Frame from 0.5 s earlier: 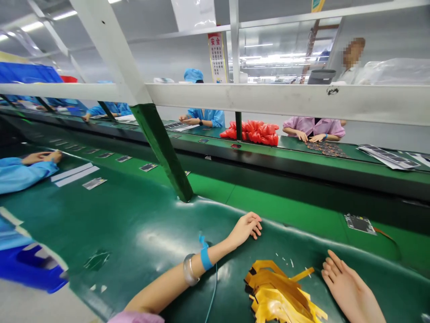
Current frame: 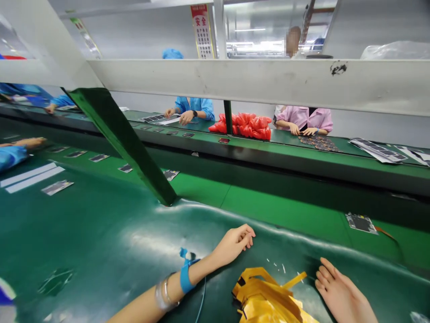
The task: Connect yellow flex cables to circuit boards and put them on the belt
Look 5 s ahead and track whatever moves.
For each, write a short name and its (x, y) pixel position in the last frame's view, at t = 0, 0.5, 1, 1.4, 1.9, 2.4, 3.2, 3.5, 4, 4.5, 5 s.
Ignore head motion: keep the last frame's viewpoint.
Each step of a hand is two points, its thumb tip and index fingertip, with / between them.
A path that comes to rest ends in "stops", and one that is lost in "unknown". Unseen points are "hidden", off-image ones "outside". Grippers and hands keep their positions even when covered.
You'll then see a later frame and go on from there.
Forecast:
circuit board: (171, 175) (171, 175) (171, 175) (171, 175) (171, 175) (171, 175) (171, 175) (171, 175) (171, 175) (213, 191) (258, 214)
yellow flex cable: hidden hidden hidden hidden hidden hidden hidden hidden hidden (327, 312) (313, 285)
left hand: (251, 237)/(254, 239) (251, 238)/(253, 243) (251, 238)/(253, 242) (250, 239)/(253, 243) (250, 239)/(254, 241) (252, 239)/(256, 241) (252, 240)/(258, 239) (252, 228)/(255, 231) (219, 198)/(224, 196) (214, 191)/(218, 179) (239, 205)/(238, 198)
right hand: (334, 270)/(322, 260) (328, 276)/(316, 267) (326, 275)/(315, 269) (324, 275)/(314, 270) (288, 288)/(281, 292) (256, 288)/(255, 288) (261, 282)/(266, 288) (296, 283)/(294, 281) (279, 289)/(279, 293) (309, 299)/(305, 291) (301, 285)/(297, 289)

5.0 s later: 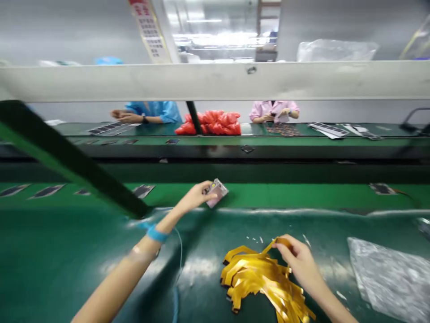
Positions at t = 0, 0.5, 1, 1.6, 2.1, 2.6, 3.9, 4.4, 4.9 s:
circuit board: (216, 192) (270, 261) (258, 254) (250, 253) (247, 251) (243, 249) (242, 221) (275, 188) (275, 188)
yellow flex cable: (284, 242) (298, 267) (285, 246) (267, 249) (268, 248) (266, 248) (263, 217) (290, 198) (290, 198)
left hand: (217, 199)/(215, 192) (260, 267)/(251, 270) (265, 251)/(256, 256) (266, 267)/(256, 270) (266, 268)/(259, 271) (266, 267)/(257, 271) (228, 211)/(229, 213) (162, 185)/(163, 175) (166, 188)/(161, 184)
right hand: (274, 245)/(273, 250) (271, 254)/(271, 258) (282, 251)/(276, 257) (273, 255)/(282, 273) (274, 255)/(283, 275) (274, 257)/(284, 276) (268, 225)/(268, 226) (300, 197)/(301, 195) (256, 254)/(252, 258)

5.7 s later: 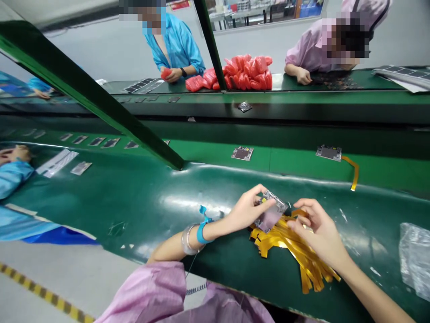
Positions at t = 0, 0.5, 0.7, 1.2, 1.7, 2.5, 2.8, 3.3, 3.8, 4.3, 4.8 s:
circuit board: (271, 212) (280, 223) (280, 223) (272, 224) (271, 224) (272, 225) (271, 225) (269, 228) (262, 184) (252, 155) (252, 155)
circuit board: (166, 142) (166, 142) (166, 142) (166, 142) (166, 142) (166, 142) (166, 142) (166, 142) (166, 142) (166, 142) (205, 150)
yellow flex cable: (299, 214) (304, 223) (305, 223) (293, 219) (288, 219) (288, 219) (287, 219) (285, 222) (294, 176) (296, 146) (296, 146)
left hand: (276, 201)/(267, 201) (287, 221)/(280, 220) (286, 220)/(279, 220) (290, 222)/(277, 219) (289, 225)/(279, 221) (286, 231)/(281, 224) (287, 231)/(284, 222) (288, 232)/(282, 227) (267, 175)/(266, 177) (220, 149)/(224, 143) (207, 157)/(210, 144)
right hand: (288, 217)/(291, 214) (293, 221)/(292, 223) (292, 222)/(291, 226) (300, 221)/(301, 233) (296, 223)/(297, 233) (296, 227)/(297, 237) (295, 226)/(296, 237) (293, 228)/(295, 242) (318, 206)/(310, 201) (265, 229)/(259, 229) (265, 222)/(262, 229)

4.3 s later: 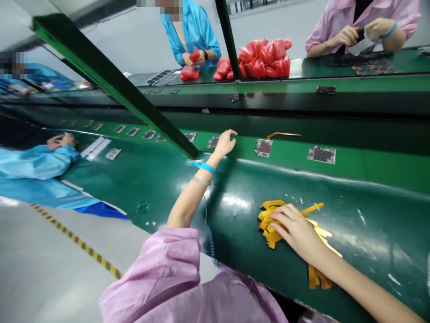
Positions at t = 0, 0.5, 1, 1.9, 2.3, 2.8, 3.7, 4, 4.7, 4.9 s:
circuit board: (214, 142) (224, 141) (260, 152) (296, 216) (285, 220) (286, 221) (288, 221) (287, 221) (278, 137) (278, 137)
yellow flex cable: hidden hidden (346, 222) (326, 229) (306, 221) (304, 221) (307, 220) (306, 220) (299, 124) (299, 124)
left hand: (233, 141)/(237, 135) (220, 148)/(223, 136) (258, 156)/(250, 151) (303, 219)/(293, 199) (304, 225)/(295, 216) (302, 229)/(297, 218) (303, 229)/(294, 219) (302, 229)/(288, 220) (267, 125)/(263, 125) (232, 136)/(232, 126)
right hand: (274, 223)/(269, 222) (274, 215)/(272, 222) (329, 213)/(335, 210) (320, 227)/(319, 213) (312, 225)/(315, 236) (307, 226)/(314, 240) (306, 227)/(312, 240) (304, 227)/(308, 241) (328, 211)/(323, 205) (318, 217)/(314, 214)

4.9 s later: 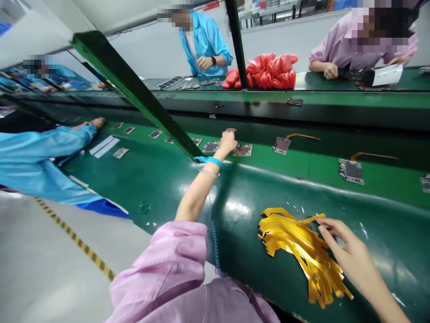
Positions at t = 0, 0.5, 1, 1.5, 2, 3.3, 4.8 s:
circuit board: (211, 146) (218, 145) (258, 164) (282, 200) (296, 228) (286, 240) (288, 233)
yellow flex cable: hidden hidden (279, 217) (329, 217) (324, 233) (309, 239) (315, 235)
left hand: (236, 142)/(236, 132) (218, 149)/(220, 141) (266, 171)/(259, 165) (290, 205)/(287, 198) (305, 235)/(294, 229) (306, 245)/(303, 241) (306, 239)/(294, 236)
right hand: (319, 228)/(315, 224) (274, 221)/(271, 221) (271, 220)/(274, 226) (313, 217)/(313, 214) (314, 230)/(313, 230) (313, 251)/(317, 271) (328, 242)/(315, 253)

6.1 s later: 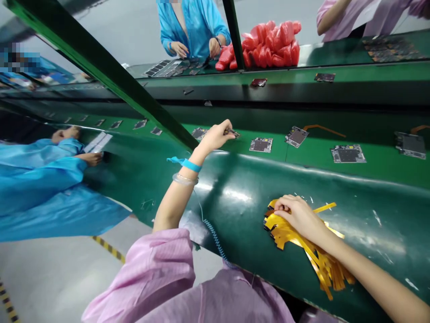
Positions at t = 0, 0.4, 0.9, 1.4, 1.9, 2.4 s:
circuit board: (231, 133) (274, 195) (287, 204) (285, 215) (299, 226) (294, 233)
yellow flex cable: (277, 214) (315, 195) (312, 204) (323, 215) (327, 240) (321, 236)
left hand: (234, 138)/(232, 132) (285, 193)/(278, 184) (292, 202)/(287, 195) (288, 215)/(284, 205) (307, 234)/(307, 225) (312, 234)/(304, 229)
right hand: (275, 211)/(277, 216) (313, 202)/(310, 202) (318, 203)/(313, 200) (312, 217)/(314, 213) (318, 234)/(314, 233) (322, 239)/(323, 252)

